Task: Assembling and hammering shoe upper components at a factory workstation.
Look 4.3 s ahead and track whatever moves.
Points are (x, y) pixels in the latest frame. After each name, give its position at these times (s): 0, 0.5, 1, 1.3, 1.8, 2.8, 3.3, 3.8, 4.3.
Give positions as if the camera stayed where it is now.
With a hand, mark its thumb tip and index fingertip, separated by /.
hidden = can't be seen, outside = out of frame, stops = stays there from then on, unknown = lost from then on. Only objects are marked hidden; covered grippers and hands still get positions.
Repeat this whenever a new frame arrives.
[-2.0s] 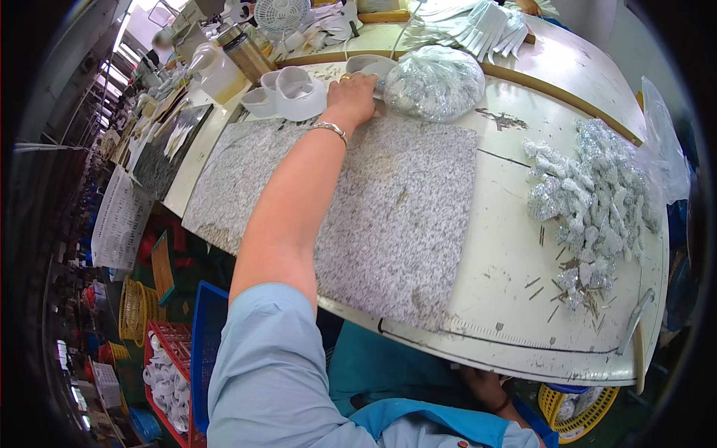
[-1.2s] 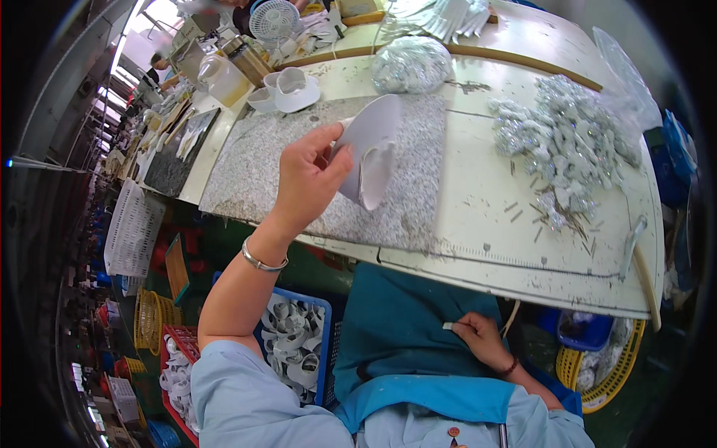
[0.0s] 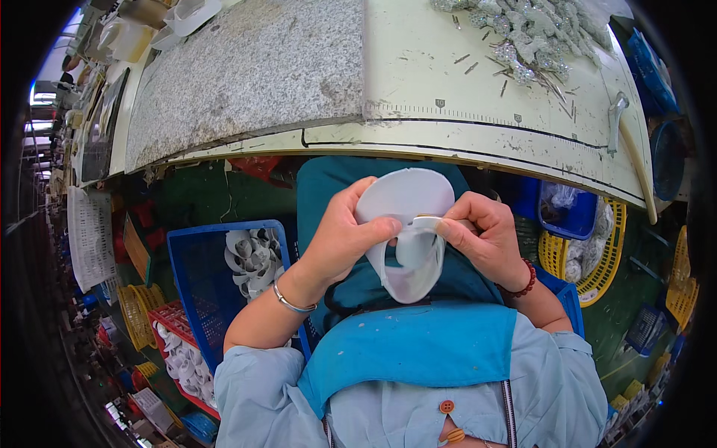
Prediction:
right hand: (440, 227)/(448, 230) (430, 233)/(440, 237) (424, 235)/(437, 237) (425, 237)/(438, 236) (426, 241)/(439, 230) (434, 245)/(434, 228) (434, 241)/(431, 225) (437, 238)/(430, 220) (442, 235)/(431, 219)

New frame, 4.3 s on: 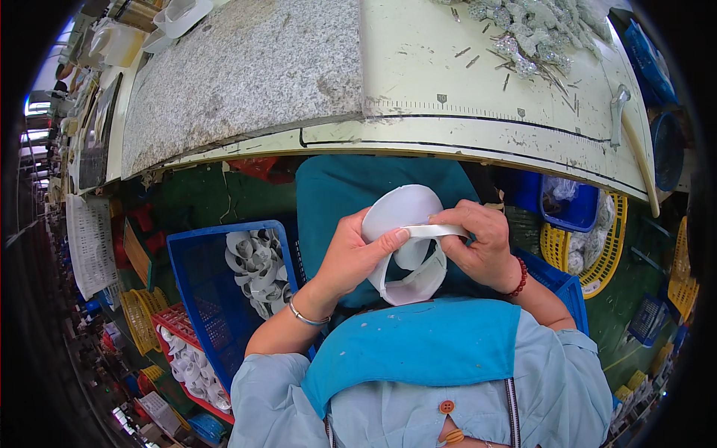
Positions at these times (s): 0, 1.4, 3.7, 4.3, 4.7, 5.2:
white shoe upper: (404, 240) (398, 238) (250, 274) hidden hidden hidden
white shoe upper: (184, 16) (184, 16) (184, 16) (184, 16) (194, 19) (273, 91)
white tape strip with tan backing: (435, 231) (440, 226) (415, 214) (413, 205) (413, 200) (416, 211)
right hand: (446, 235)/(435, 219) (470, 225)/(472, 215) (408, 221)/(410, 213) (415, 214)/(413, 206) (417, 210)/(412, 196) (423, 218)/(415, 206)

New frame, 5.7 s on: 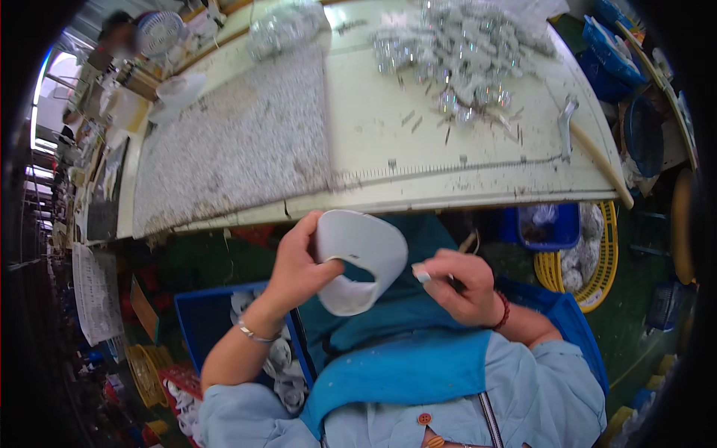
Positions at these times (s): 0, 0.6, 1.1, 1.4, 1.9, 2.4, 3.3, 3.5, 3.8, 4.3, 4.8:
white shoe upper: (358, 260) (383, 290) (391, 282) (392, 274) (394, 268) (378, 288) (370, 293) (367, 294) (371, 293) (363, 295) (362, 297)
white tape strip with tan backing: (422, 274) (393, 282) (406, 269) (410, 252) (413, 237) (386, 259) (388, 279) (381, 276) (388, 275) (386, 280) (379, 284)
left hand: (338, 259)/(340, 222) (381, 283)/(384, 265) (399, 275)/(399, 259) (397, 268)/(399, 252) (384, 262)/(387, 246) (384, 271)/(386, 256) (380, 288)/(384, 277) (379, 293)/(381, 274) (377, 293)/(371, 265) (362, 291)/(367, 262) (362, 283)/(369, 262)
right hand: (427, 282)/(418, 270) (406, 290)/(392, 278) (416, 279)/(398, 267) (412, 262)/(401, 250) (419, 250)/(402, 231) (397, 270)/(369, 246) (397, 260)/(391, 254) (392, 279)/(384, 259) (397, 276)/(395, 265) (398, 275)/(404, 283) (393, 279)/(402, 284)

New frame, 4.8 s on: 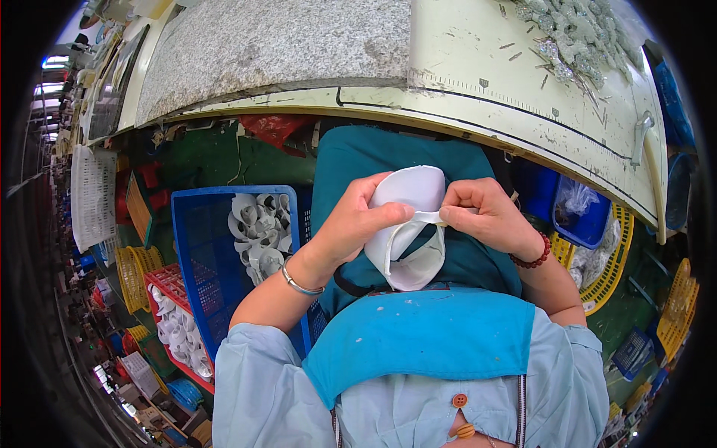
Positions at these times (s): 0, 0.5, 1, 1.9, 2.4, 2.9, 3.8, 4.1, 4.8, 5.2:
white shoe upper: (406, 226) (406, 225) (406, 229) (423, 221) (401, 204) hidden hidden hidden hidden hidden
white shoe upper: hidden hidden hidden hidden hidden outside outside outside outside (393, 24)
white shoe upper: hidden hidden hidden hidden hidden (167, 4) outside (259, 7) outside outside
white tape strip with tan backing: (427, 216) (433, 212) (442, 217) (452, 202) (454, 193) (439, 171) hidden hidden (456, 185) (480, 184)
left hand: (412, 210)/(420, 187) (418, 206)/(419, 186) (419, 221)/(418, 202) (430, 212)/(423, 204) (406, 215)/(401, 204) (207, 170)/(204, 162) outside outside (370, 41)/(337, 40) (376, 10)/outside
right hand: (443, 214)/(450, 223) (440, 212)/(446, 215) (435, 224)/(446, 222) (445, 207)/(460, 211) (432, 185)/(447, 190) (429, 174)/(436, 179) (423, 156)/(421, 143) (434, 184)/(435, 183) (451, 191)/(457, 195) (473, 190)/(475, 191)

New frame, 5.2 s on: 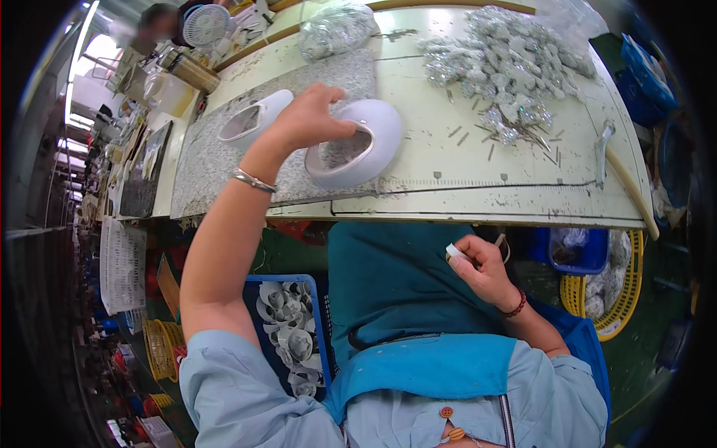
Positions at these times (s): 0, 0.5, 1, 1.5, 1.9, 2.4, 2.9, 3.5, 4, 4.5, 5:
white shoe upper: (356, 143) (364, 157) (428, 271) (423, 286) stops
white tape strip with tan backing: (455, 252) (461, 245) (461, 274) (449, 281) (434, 281) (445, 279) (450, 277) (438, 274) stops
left hand: (346, 127)/(339, 96) (362, 129)/(345, 116) (411, 259)/(411, 238) (425, 272)/(432, 270) (427, 274)/(433, 269) (427, 276)/(430, 269) (428, 277)/(425, 270) (412, 270)/(422, 272) (408, 268)/(420, 272) (419, 273)/(423, 273) (412, 268)/(420, 273)
right hand: (449, 259)/(452, 259) (456, 253)/(458, 251) (457, 282)/(456, 278) (452, 289)/(449, 287) (440, 285)/(444, 288) (444, 289)/(453, 282) (462, 282)/(467, 276) (447, 280)/(451, 281) (457, 278)/(459, 285) stops

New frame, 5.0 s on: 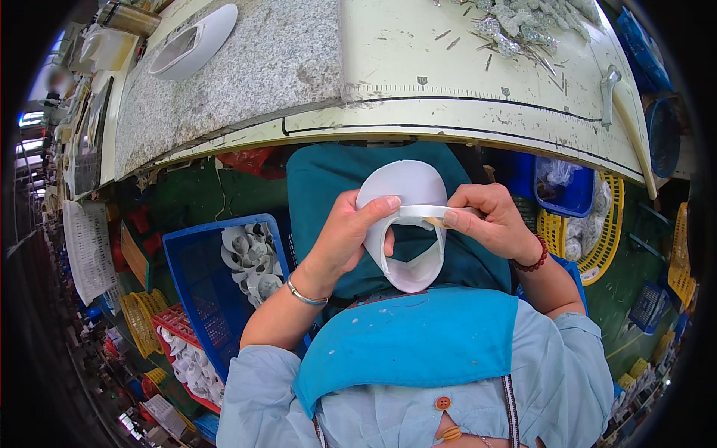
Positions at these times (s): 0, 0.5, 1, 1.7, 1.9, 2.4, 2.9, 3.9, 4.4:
white shoe upper: (403, 224) (402, 224) (403, 225) (402, 226) (403, 226) (405, 228) (403, 225) (232, 253) hidden
white tape strip with tan backing: (425, 211) (424, 211) (426, 210) (437, 209) (438, 213) (442, 221) (443, 221) (427, 193) (423, 220)
left hand: (393, 199)/(402, 205) (392, 198)/(401, 206) (396, 201)/(404, 203) (405, 205)/(405, 208) (405, 206)/(404, 208) (412, 217)/(413, 213) (416, 216)/(412, 212) (216, 256)/(205, 233) (199, 25)/(193, 11)
right hand: (448, 217)/(448, 223) (447, 216)/(447, 220) (446, 214)/(448, 219) (449, 215)/(454, 215) (448, 220)/(458, 219) (451, 228)/(460, 225) (427, 227)/(437, 218) (423, 197)/(426, 194) (431, 224)/(426, 217)

